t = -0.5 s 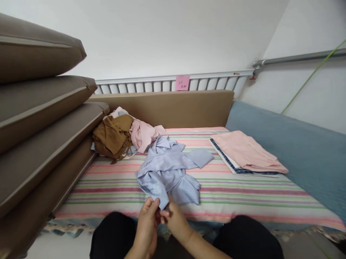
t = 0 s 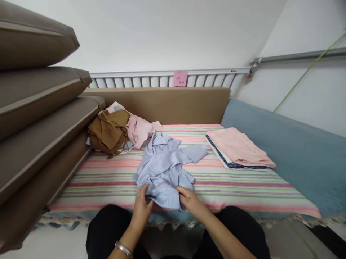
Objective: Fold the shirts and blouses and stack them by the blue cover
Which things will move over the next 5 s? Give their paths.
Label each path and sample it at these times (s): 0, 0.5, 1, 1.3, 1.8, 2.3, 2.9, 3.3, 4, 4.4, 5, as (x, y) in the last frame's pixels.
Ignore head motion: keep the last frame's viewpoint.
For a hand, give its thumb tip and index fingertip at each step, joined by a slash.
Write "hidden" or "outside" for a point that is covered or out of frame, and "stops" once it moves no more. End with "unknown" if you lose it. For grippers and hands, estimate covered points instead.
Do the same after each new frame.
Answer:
light blue striped shirt: (164, 171) (165, 169) (163, 169) (164, 167) (166, 166) (165, 167) (163, 171) (159, 173) (150, 172) (146, 180) (145, 180)
left hand: (152, 198)/(151, 186) (145, 178)/(144, 182) (146, 197)/(148, 192) (146, 190)/(149, 182) (147, 180)/(151, 179) (140, 175)/(144, 173) (143, 193)/(148, 196) (119, 184)/(122, 178) (109, 170)/(111, 167) (104, 197)/(104, 196) (106, 199)/(107, 198)
right hand: (176, 194)/(174, 197) (174, 188)/(177, 193) (167, 187)/(169, 191) (167, 188)/(170, 192) (158, 190)/(161, 182) (165, 187)/(164, 189) (149, 212)/(144, 204) (181, 189)/(178, 178) (170, 196)/(166, 197) (173, 174)/(170, 172) (185, 153)/(183, 152)

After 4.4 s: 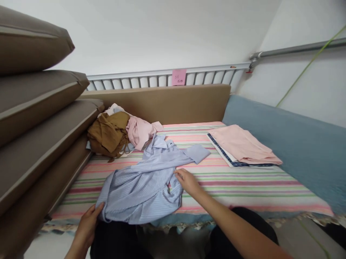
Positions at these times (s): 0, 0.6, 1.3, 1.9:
light blue striped shirt: (149, 183) (148, 183) (169, 186) (169, 187)
left hand: (105, 203)/(106, 202) (107, 205)/(109, 204) (129, 220)/(135, 214) (120, 225)/(127, 217)
right hand: (176, 176)/(173, 174) (187, 153)/(185, 152) (217, 191)/(210, 182) (198, 201)/(189, 197)

